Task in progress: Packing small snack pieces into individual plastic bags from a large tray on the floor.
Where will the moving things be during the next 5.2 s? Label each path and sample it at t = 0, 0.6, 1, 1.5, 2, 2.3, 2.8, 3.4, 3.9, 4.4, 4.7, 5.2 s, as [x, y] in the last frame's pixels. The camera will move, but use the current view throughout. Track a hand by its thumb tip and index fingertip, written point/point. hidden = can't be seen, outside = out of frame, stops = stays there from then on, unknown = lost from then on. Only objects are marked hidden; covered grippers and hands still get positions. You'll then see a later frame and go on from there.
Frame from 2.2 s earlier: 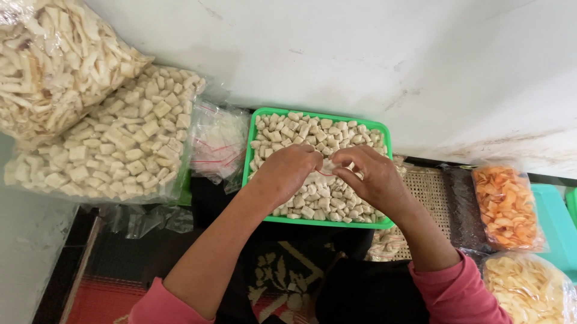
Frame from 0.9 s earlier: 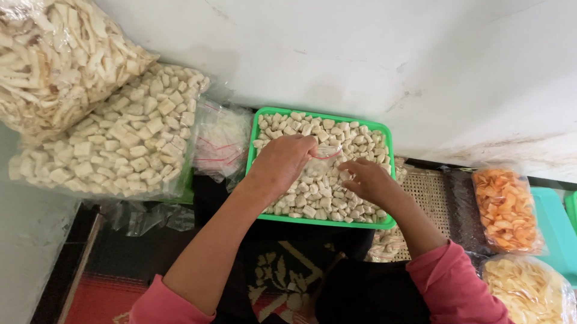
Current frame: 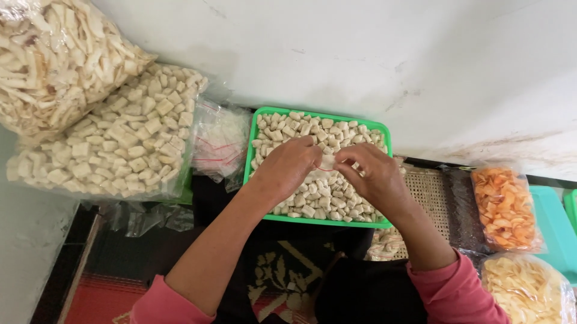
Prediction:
small clear zip bag with red stripe: [323, 170] [326, 165] [324, 161] [321, 162] [323, 171] [323, 172] [324, 172] [320, 156] [319, 155] [324, 164] [325, 172] [324, 162]
left hand: [313, 164]/[309, 167] [314, 163]/[311, 164] [312, 153]/[305, 159] [306, 154]/[303, 161] [309, 163]/[309, 167] [310, 165]/[310, 168] [310, 166]/[312, 166] [306, 153]/[302, 155] [306, 154]/[301, 156] [309, 160]/[305, 162] [311, 167]/[311, 167] [303, 158]/[305, 158]
right hand: [337, 165]/[336, 160] [344, 163]/[336, 155] [345, 184]/[339, 175] [341, 182]/[345, 173] [344, 165]/[345, 156] [338, 160]/[338, 156] [337, 162]/[335, 157] [347, 167]/[338, 163] [325, 186]/[325, 177] [347, 157]/[347, 146] [334, 168]/[328, 159] [361, 151]/[343, 148]

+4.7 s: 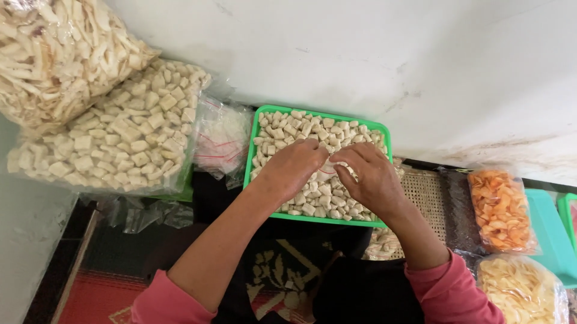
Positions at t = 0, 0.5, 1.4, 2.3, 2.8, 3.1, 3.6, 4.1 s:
small clear zip bag with red stripe: [326, 170] [325, 161] [318, 157] [323, 170] [326, 162] [323, 161] [322, 162] [323, 169]
left hand: [313, 165]/[312, 165] [304, 156]/[306, 156] [303, 153]/[301, 156] [312, 169]/[312, 167] [309, 158]/[304, 161] [308, 155]/[304, 160] [305, 157]/[305, 161] [312, 166]/[307, 167]
right hand: [336, 166]/[330, 157] [362, 150]/[344, 146] [344, 155]/[340, 145] [336, 162]/[328, 165] [360, 154]/[351, 150] [342, 187]/[342, 178] [349, 164]/[346, 153] [334, 162]/[327, 153]

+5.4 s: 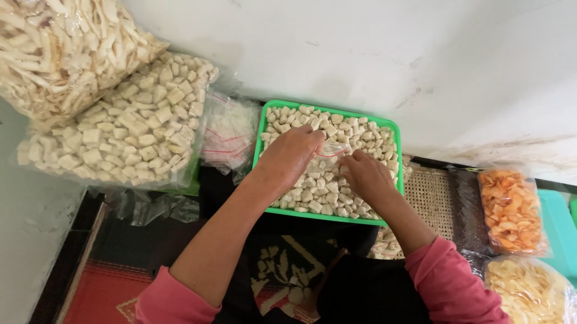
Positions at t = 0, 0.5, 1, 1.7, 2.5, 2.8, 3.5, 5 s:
small clear zip bag with red stripe: [331, 156] [331, 158] [327, 168] [331, 162] [332, 158] [329, 160] [327, 170] [334, 161]
left hand: [313, 149]/[310, 157] [309, 151]/[311, 157] [313, 157]/[316, 161] [310, 153]/[315, 157] [307, 152]/[311, 157] [307, 154]/[309, 158] [314, 163]/[317, 164] [310, 154]/[315, 159]
right hand: [346, 175]/[343, 164] [357, 151]/[359, 142] [336, 160]/[333, 156] [375, 141]/[364, 135] [355, 177]/[351, 170] [358, 160]/[356, 157] [338, 155]/[338, 157] [365, 154]/[367, 147]

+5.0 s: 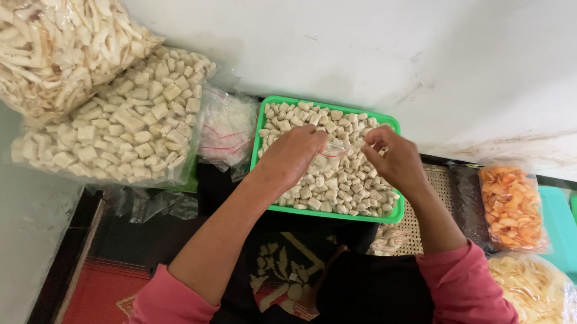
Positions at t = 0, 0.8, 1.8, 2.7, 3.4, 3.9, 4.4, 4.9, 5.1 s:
small clear zip bag with red stripe: [332, 155] [329, 162] [331, 158] [321, 170] [329, 160] stops
left hand: [308, 149]/[313, 153] [312, 150]/[315, 157] [309, 150]/[310, 156] [315, 160]/[315, 160] [314, 151]/[315, 157] [314, 154]/[314, 156] stops
right hand: [364, 147]/[366, 140] [344, 149]/[339, 147] [359, 158]/[356, 147] [329, 164]/[331, 159] [372, 148]/[344, 137] [369, 173]/[367, 169] [369, 176]/[363, 170] [370, 153]/[369, 148] [363, 145]/[354, 136]

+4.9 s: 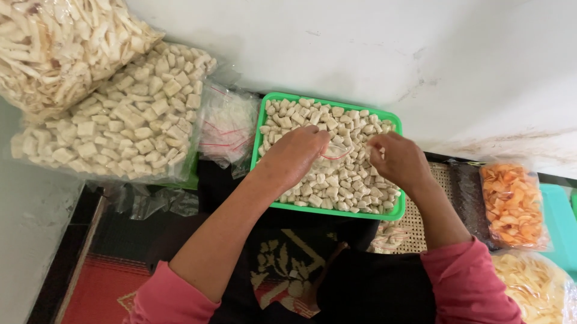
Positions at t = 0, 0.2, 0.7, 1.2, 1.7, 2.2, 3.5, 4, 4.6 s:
small clear zip bag with red stripe: [333, 156] [334, 158] [328, 165] [329, 164] [334, 156] [335, 157] [329, 168] [332, 168] [338, 174]
left hand: [315, 150]/[315, 153] [316, 153]/[317, 155] [316, 155]/[318, 156] [314, 154]/[316, 155] [317, 151]/[315, 154] [315, 149]/[317, 152] [314, 154]/[320, 158] [322, 161]/[324, 160] [340, 170]/[342, 153]
right hand: [373, 150]/[372, 146] [366, 142]/[358, 133] [342, 154]/[333, 151] [363, 146]/[337, 148] [386, 157]/[379, 152] [365, 166]/[363, 158] [340, 159]/[343, 153] [354, 154]/[346, 156] [351, 169]/[351, 164]

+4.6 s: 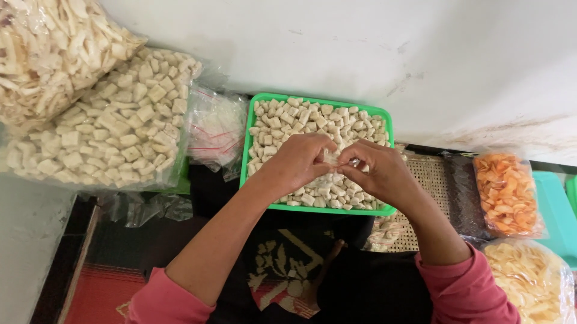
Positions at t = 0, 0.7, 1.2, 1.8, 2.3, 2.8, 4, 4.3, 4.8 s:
small clear zip bag with red stripe: [328, 176] [378, 184] [425, 182] [398, 177] [393, 172] hidden hidden hidden hidden
small clear zip bag with red stripe: hidden hidden hidden hidden hidden hidden [207, 141] [228, 114] [317, 141]
left hand: [330, 171]/[331, 154] [371, 172]/[366, 170] [354, 158]/[365, 141] [315, 160]/[319, 140] [312, 165]/[317, 148] [336, 173]/[349, 151] [346, 151]/[357, 128] [329, 126]/[338, 108] [312, 139]/[317, 136]
right hand: [341, 170]/[341, 165] [397, 176]/[392, 170] [439, 178]/[437, 177] [413, 175]/[407, 175] [407, 174]/[401, 166] [371, 79]/[363, 79] [212, 137]/[207, 130] [240, 108]/[235, 104] [339, 131]/[324, 106]

